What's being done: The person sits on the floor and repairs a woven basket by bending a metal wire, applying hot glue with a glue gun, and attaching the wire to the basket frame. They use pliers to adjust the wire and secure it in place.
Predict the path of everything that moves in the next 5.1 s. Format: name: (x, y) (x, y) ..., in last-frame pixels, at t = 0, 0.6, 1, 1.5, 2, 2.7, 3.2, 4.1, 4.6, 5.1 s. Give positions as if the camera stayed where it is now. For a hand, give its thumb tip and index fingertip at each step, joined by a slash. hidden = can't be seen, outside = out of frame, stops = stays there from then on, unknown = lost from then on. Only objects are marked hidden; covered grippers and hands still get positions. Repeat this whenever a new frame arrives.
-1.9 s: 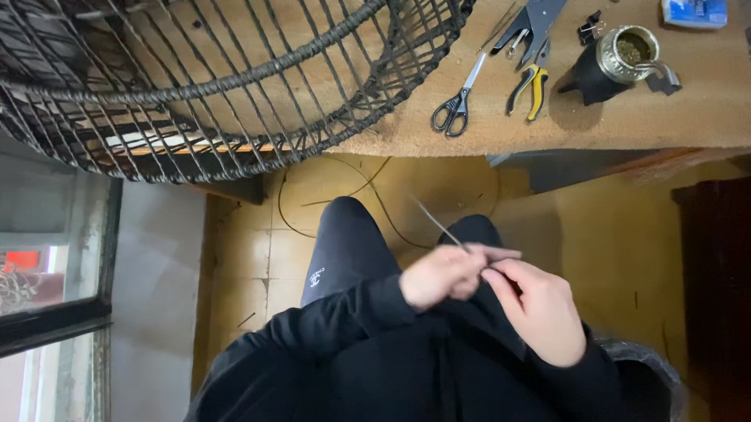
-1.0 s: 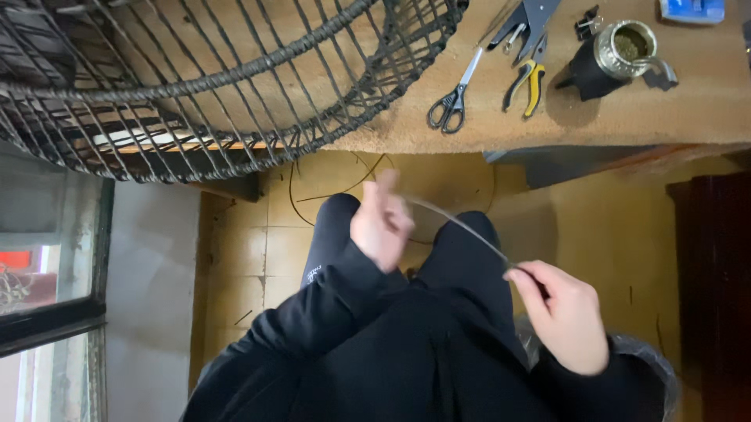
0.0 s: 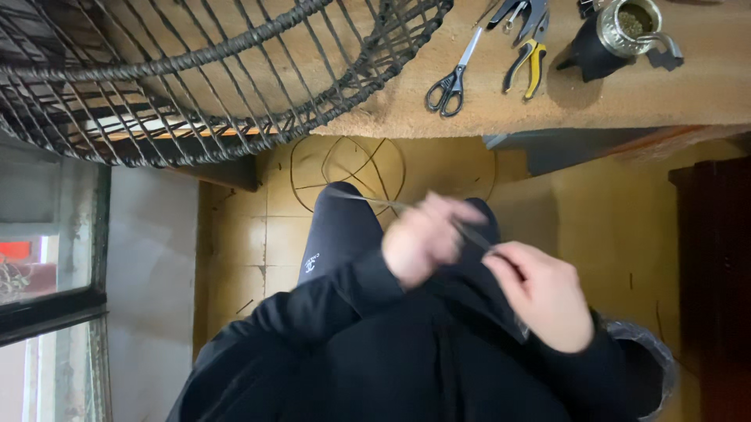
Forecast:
long dark wire strand: (465, 231) (446, 219) (464, 223) (451, 202) (447, 219) (459, 228) (442, 204) (445, 207) (462, 215) (463, 231)
left hand: (442, 227)/(478, 217) (445, 216)/(475, 228) (417, 194)/(444, 195) (361, 180)/(379, 164) (373, 165)/(390, 173) (428, 216)/(458, 216) (373, 166)/(401, 170) (422, 204)/(473, 209) (421, 198)/(444, 225) (448, 219)/(433, 223)
right hand: (492, 266)/(489, 261) (482, 263)/(482, 260) (499, 257)/(499, 257) (525, 261)/(519, 267) (507, 262)/(505, 262) (496, 264)/(492, 264) (509, 259)/(502, 261) (494, 258)/(491, 256) (501, 245)/(500, 249) (488, 237)/(487, 235)

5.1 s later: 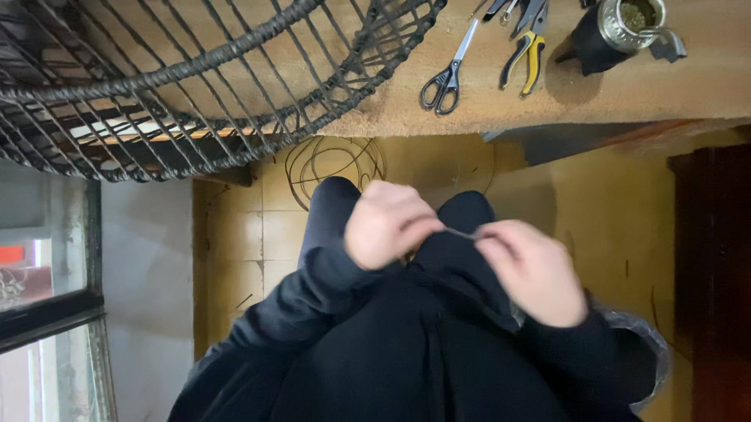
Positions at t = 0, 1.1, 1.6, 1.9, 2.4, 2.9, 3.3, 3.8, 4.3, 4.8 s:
long dark wire strand: (459, 233) (429, 200) (405, 144) (396, 146) (395, 156) (494, 172) (523, 190) (455, 113) (502, 26) outside
black-handled scissors: (451, 71) (451, 71) (452, 58) (453, 72) (463, 93) (505, 206) (543, 227) (471, 89) (467, 74) (467, 74)
yellow-handled pliers: (527, 53) (527, 53) (527, 53) (527, 53) (527, 53) (527, 53) (527, 53) (527, 53) (535, 36) outside
left hand: (443, 222)/(428, 225) (404, 198)/(403, 201) (391, 149)/(396, 155) (383, 150)/(388, 154) (383, 158)/(389, 164) (478, 175)/(485, 172) (514, 192)/(518, 189) (448, 111)/(461, 126) (497, 30)/(514, 45) outside
right hand: (484, 239)/(484, 236) (453, 198)/(447, 199) (439, 115)/(441, 84) (430, 120)/(443, 109) (459, 131)/(477, 121) (491, 258)/(487, 212) (521, 246)/(527, 236) (480, 110)/(491, 100) (499, 84)/(555, 35) (712, 36)/outside

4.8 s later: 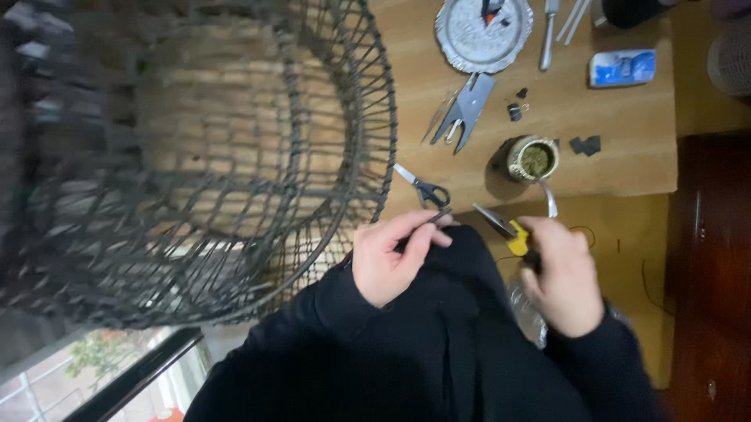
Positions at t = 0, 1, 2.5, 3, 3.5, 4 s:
long dark wire strand: (434, 219) (400, 231) (409, 198) (443, 173) (432, 193) (424, 197)
yellow-handled pliers: (512, 233) (461, 236) (448, 176) (444, 182) stops
gray plier stapler: (466, 109) (466, 109) (466, 109) (466, 109) (455, 135) (448, 153)
ornate silver plate: (483, 28) (483, 28) (483, 28) (496, 11) (479, 45) (466, 90)
black and orange glue gun: (493, 7) (493, 7) (493, 7) (493, 7) (483, 12) (475, 54)
left hand: (432, 223)/(447, 218) (415, 244)/(411, 252) (402, 200)/(420, 207) (441, 177)/(455, 185) (430, 200)/(437, 200) (422, 200)/(441, 202)
right hand: (526, 263)/(514, 221) (478, 249)/(470, 224) (450, 202)/(466, 185) (456, 96)/(458, 67) (458, 145)/(453, 108) (481, 103)/(482, 77)

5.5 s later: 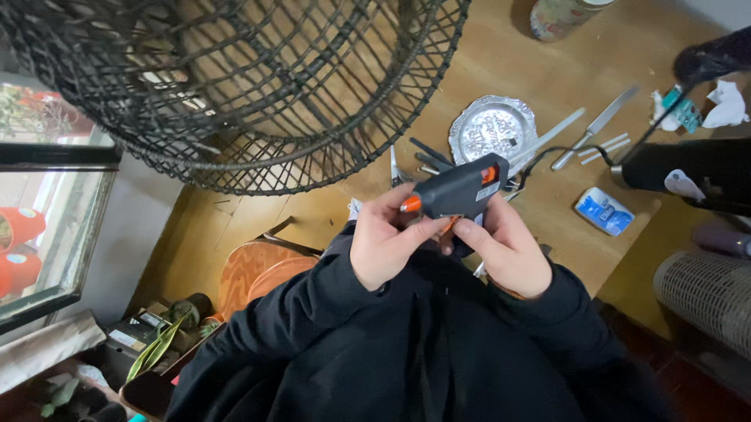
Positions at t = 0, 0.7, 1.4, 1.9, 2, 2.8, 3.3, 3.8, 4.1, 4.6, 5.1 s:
long dark wire strand: hidden (321, 211) (275, 134) (357, 143) (382, 153) (421, 134) (491, 119) (515, 109) (512, 121) (517, 110) (520, 112)
black and orange glue gun: (461, 188) (505, 178) (375, 224) (372, 239) (376, 239) (382, 231) (434, 216) (457, 209) (460, 206) (459, 209) (465, 209)
left hand: (451, 222)/(443, 190) (309, 220)/(330, 217) (283, 153)/(309, 145) (363, 173)/(378, 196) (373, 172)/(406, 189) (420, 161)/(453, 159) (490, 146)/(490, 155) (511, 129)/(528, 145) (513, 127)/(536, 143) (523, 135)/(523, 146) (520, 130)/(536, 144)
right hand: (460, 225)/(453, 204) (434, 223)/(460, 191) (322, 250)/(367, 224) (355, 259)/(396, 253) (357, 259)/(389, 247) (374, 250)/(404, 225) (424, 234)/(446, 208) (454, 231)/(477, 201) (452, 224)/(464, 171) (458, 228)/(485, 206) (462, 228)/(489, 202)

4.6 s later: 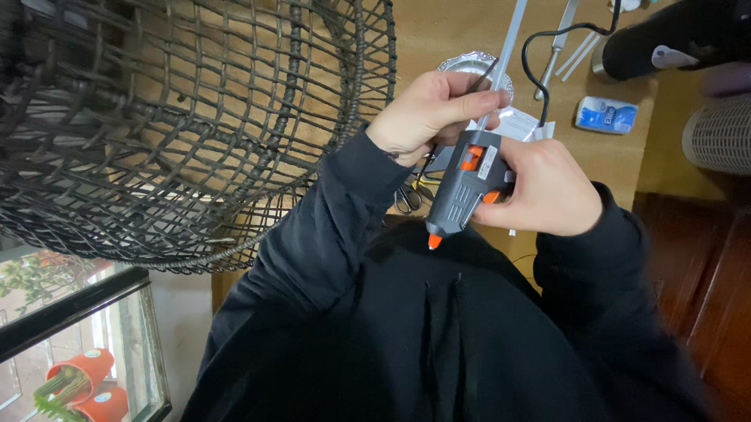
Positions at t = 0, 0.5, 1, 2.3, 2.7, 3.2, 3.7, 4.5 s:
long dark wire strand: (482, 77) (486, 77) (485, 71) (476, 73) (476, 71) (472, 62) (470, 64) (477, 57)
black and orange glue gun: (467, 184) (472, 180) (470, 177) (470, 173) (475, 168) (468, 164) (469, 160) (473, 150)
left hand: (499, 99)/(504, 106) (494, 94)/(514, 98) (492, 87)/(506, 94) (496, 87)/(495, 95) (490, 85)/(491, 94) (492, 81)/(492, 86) (493, 80)/(506, 78) (505, 77)/(500, 81)
right hand: (476, 205)/(492, 173) (479, 203)/(494, 167) (479, 197)/(492, 168) (481, 193)/(499, 166) (483, 190)/(502, 164) (478, 188)/(496, 160) (475, 184)/(494, 155) (491, 171)/(503, 146)

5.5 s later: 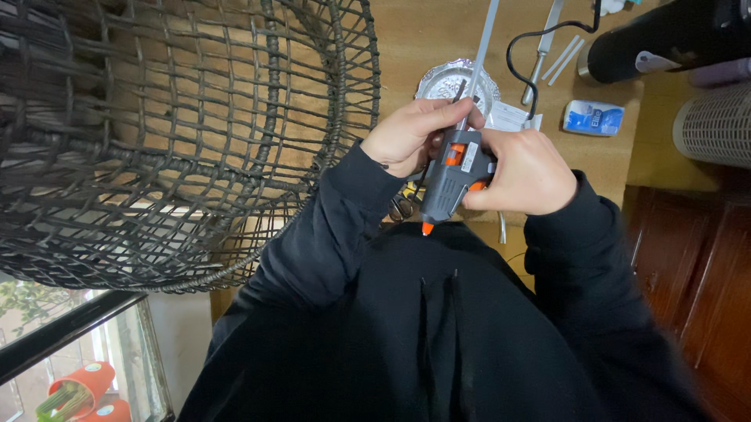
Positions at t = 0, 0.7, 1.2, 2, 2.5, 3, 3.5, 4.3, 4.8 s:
long dark wire strand: (458, 94) (424, 108) (395, 133) (416, 160) (417, 152) (416, 171) (407, 169) (421, 181) (423, 193)
black and orange glue gun: (454, 175) (478, 145) (501, 120) (504, 113) (511, 111) (489, 124) (502, 122) (476, 147) (483, 163)
left hand: (476, 99)/(486, 123) (435, 82)/(459, 94) (394, 119)/(421, 118) (418, 147)/(437, 161) (414, 149)/(437, 144) (444, 159)/(439, 154) (443, 158)/(427, 122) (460, 167)/(450, 149) (464, 180)/(455, 158)
right hand: (464, 191)/(484, 165) (478, 172)/(504, 152) (505, 145)/(528, 129) (514, 139)/(536, 128) (512, 135)/(540, 120) (477, 158)/(520, 130) (493, 153)/(530, 137) (474, 174)/(509, 159) (485, 189)/(516, 176)

